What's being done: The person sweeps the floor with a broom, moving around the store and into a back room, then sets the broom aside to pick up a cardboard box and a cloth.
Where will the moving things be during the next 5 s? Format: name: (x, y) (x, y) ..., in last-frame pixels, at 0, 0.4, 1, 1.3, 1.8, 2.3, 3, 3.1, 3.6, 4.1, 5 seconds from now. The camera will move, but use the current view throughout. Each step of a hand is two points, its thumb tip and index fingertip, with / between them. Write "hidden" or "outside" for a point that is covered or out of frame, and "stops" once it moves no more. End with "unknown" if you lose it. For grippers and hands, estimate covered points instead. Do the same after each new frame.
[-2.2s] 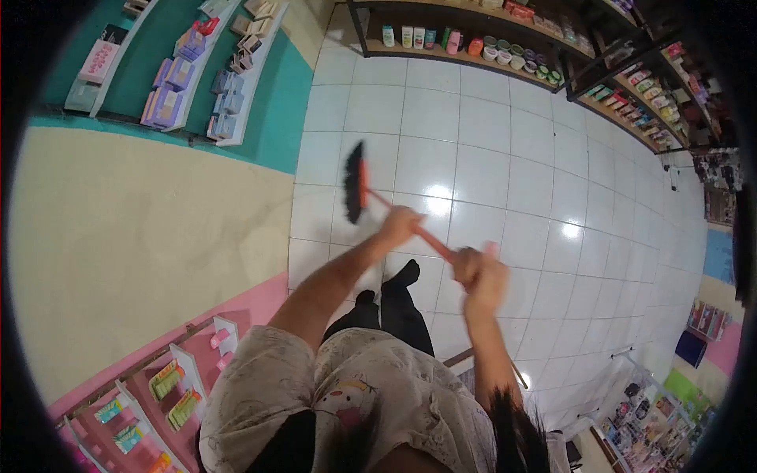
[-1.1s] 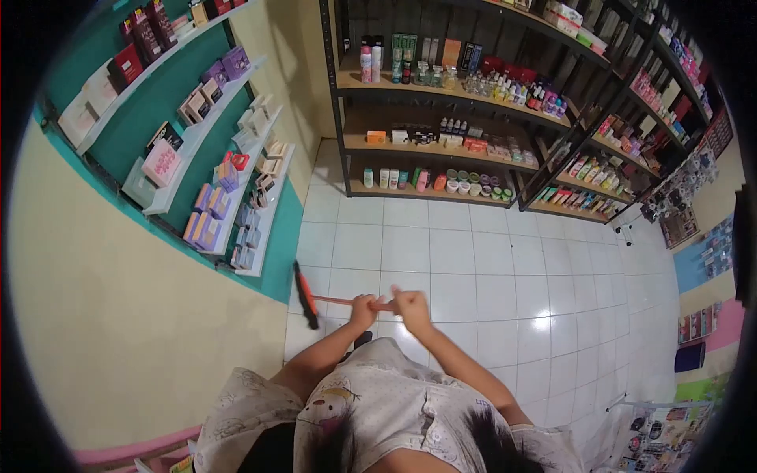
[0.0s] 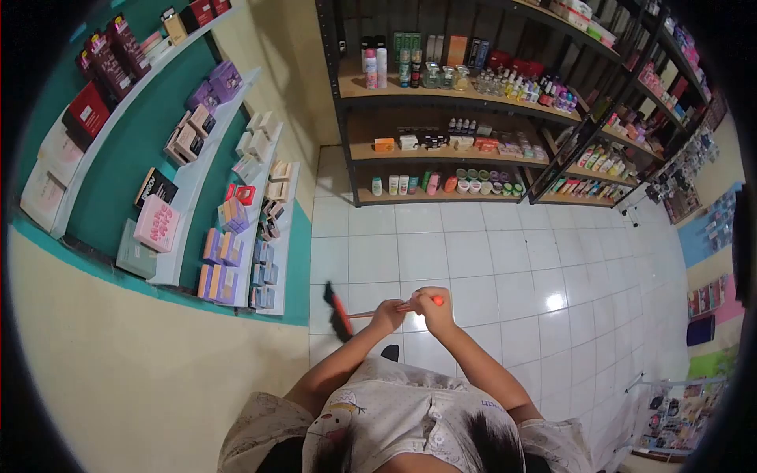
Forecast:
orange broom with black bristles: (364, 315) (458, 303) (363, 295) (440, 262) (465, 222) (461, 244) (410, 162) (378, 147) (332, 120) (356, 143) (429, 142)
left hand: (406, 310)/(405, 311) (450, 315)/(448, 316) (397, 299)/(390, 306) (466, 280)/(465, 279) (474, 258)/(472, 260) (487, 265)/(482, 267) (436, 199)/(429, 203) (409, 177)/(401, 182) (346, 137)/(342, 141) (383, 170)/(377, 174) (458, 174)/(452, 174)
right hand: (417, 294)/(420, 310) (409, 316)/(415, 323) (418, 293)/(416, 302) (478, 256)/(479, 266) (482, 232)/(492, 240) (517, 232)/(520, 252) (452, 143)/(462, 160) (422, 133)/(429, 147) (341, 113)/(343, 125) (388, 118)/(388, 131) (497, 121)/(493, 132)

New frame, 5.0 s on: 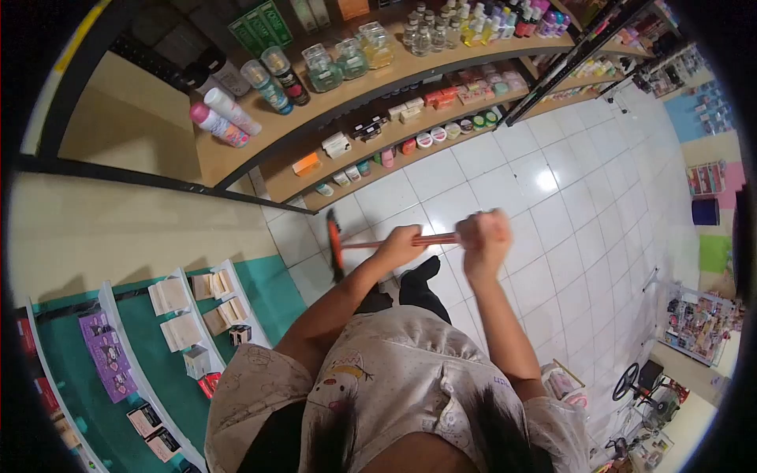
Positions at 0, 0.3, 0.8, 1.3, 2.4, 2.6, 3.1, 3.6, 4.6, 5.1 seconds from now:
orange broom with black bristles: (369, 245) (415, 218) (496, 192) (506, 186) (547, 141) (563, 122) (541, 127) (591, 159) (604, 279) (619, 216)
left hand: (427, 244)/(418, 243) (467, 221)/(456, 224) (535, 215)/(520, 220) (530, 203)/(520, 208) (539, 178)/(533, 175) (563, 161)/(553, 161) (545, 177)/(537, 176) (566, 179)/(562, 174) (559, 290)/(557, 280) (584, 236)/(582, 228)
right hand: (488, 214)/(481, 235) (534, 190)/(524, 224) (625, 210)/(606, 241) (596, 184)/(583, 215) (544, 154)/(546, 173) (579, 132)/(580, 153) (597, 135)/(589, 155) (589, 151)/(587, 165) (634, 276)/(624, 277) (617, 259)/(611, 249)

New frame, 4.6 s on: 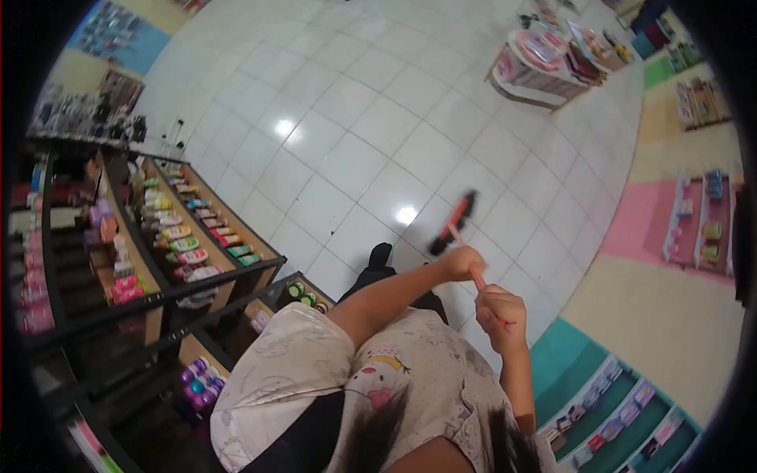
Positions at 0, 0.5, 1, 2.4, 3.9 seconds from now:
orange broom with black bristles: (459, 239) (336, 189) (471, 191) (511, 136) (443, 54)
left hand: (483, 273)/(471, 271) (386, 215)/(376, 217) (491, 236)/(477, 234) (521, 186)/(518, 186) (464, 97)/(454, 97)
right hand: (481, 308)/(486, 320) (424, 232)/(415, 246) (475, 207)/(466, 238) (595, 168)/(585, 195) (526, 80)/(522, 90)

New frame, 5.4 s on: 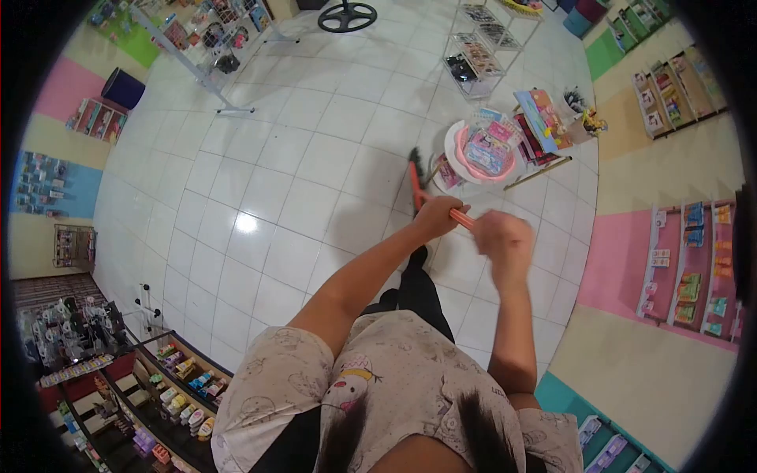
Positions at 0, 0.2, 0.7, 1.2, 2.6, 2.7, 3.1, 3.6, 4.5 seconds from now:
orange broom with black bristles: (425, 197) (409, 187) (349, 170) (431, 68) (436, 19) (422, 24) (396, 19) (360, 23) outside
left hand: (466, 209)/(453, 215) (439, 200)/(430, 206) (391, 186)/(386, 186) (457, 104)/(450, 106) (457, 52)/(452, 53) (439, 57)/(430, 59) (408, 51)/(398, 55) (397, 45)/(392, 48) (359, 19)/(356, 22)
right hand: (498, 213)/(489, 248) (444, 190)/(449, 222) (453, 147)/(451, 166) (445, 53)/(450, 69) outside/(473, 1) (454, 1)/(455, 8) outside/(415, 1) outside/(440, 3) outside

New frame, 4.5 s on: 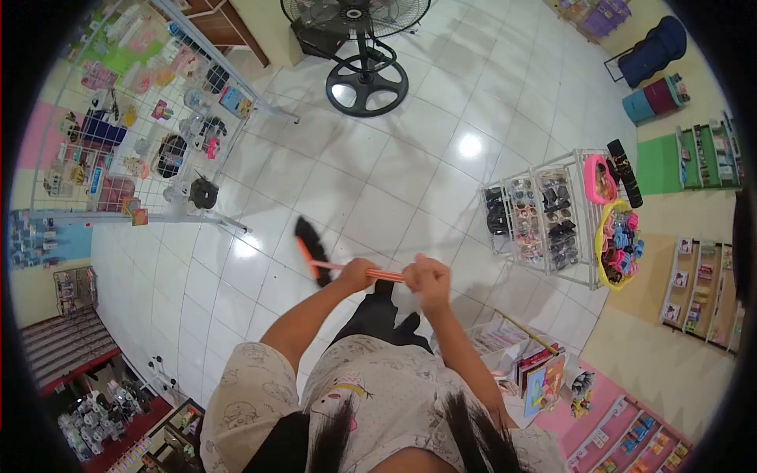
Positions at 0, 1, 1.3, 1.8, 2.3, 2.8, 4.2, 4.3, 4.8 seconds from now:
orange broom with black bristles: (334, 266) (457, 100) (382, 129) (456, 78) (465, 25) (342, 90) (229, 245) (217, 240) (189, 185)
left hand: (379, 275)/(374, 275) (491, 132)/(479, 137) (417, 149)/(411, 155) (511, 110)/(501, 113) (495, 59)/(487, 61) (376, 114)/(370, 119) (267, 219)/(265, 226) (255, 202)/(255, 213) (231, 146)/(232, 147)
right hand: (421, 257)/(420, 283) (525, 82)/(528, 110) (460, 82)/(465, 99) (596, 48)/(592, 62) outside/(516, 12) (400, 38)/(410, 51) (251, 180)/(261, 180) (231, 160)/(232, 168) (150, 170)/(164, 159)

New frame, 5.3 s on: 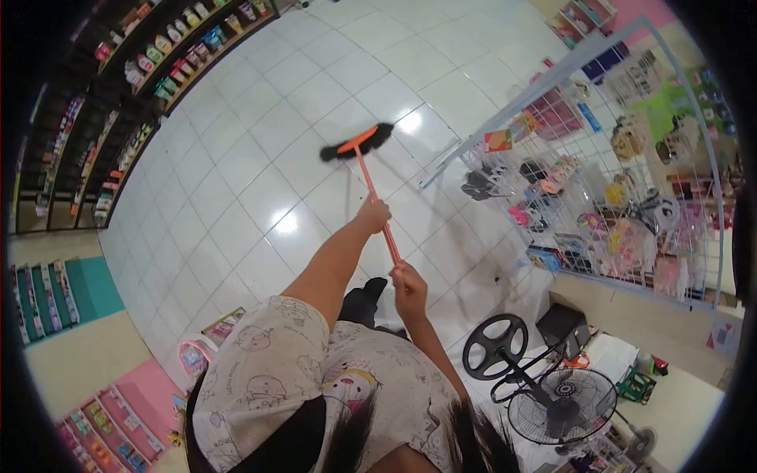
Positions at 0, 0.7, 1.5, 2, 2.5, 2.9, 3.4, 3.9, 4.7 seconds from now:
orange broom with black bristles: (370, 187) (293, 291) (305, 66) (234, 172) (261, 40) (191, 88) (215, 55) (203, 3) (190, 24)
left hand: (391, 226)/(383, 222) (338, 256)/(331, 261) (354, 87)/(342, 100) (281, 171)/(275, 180) (306, 58)/(300, 66) (243, 84)/(239, 96) (260, 61)/(261, 64) (239, 14)/(233, 21) (223, 26)/(222, 30)
right hand: (401, 272)/(400, 283) (349, 175)/(357, 203) (313, 33)/(338, 52) (268, 95)/(282, 111) (237, 21)/(244, 33) outside/(237, 11) outside/(231, 6) outside outside/(184, 1)

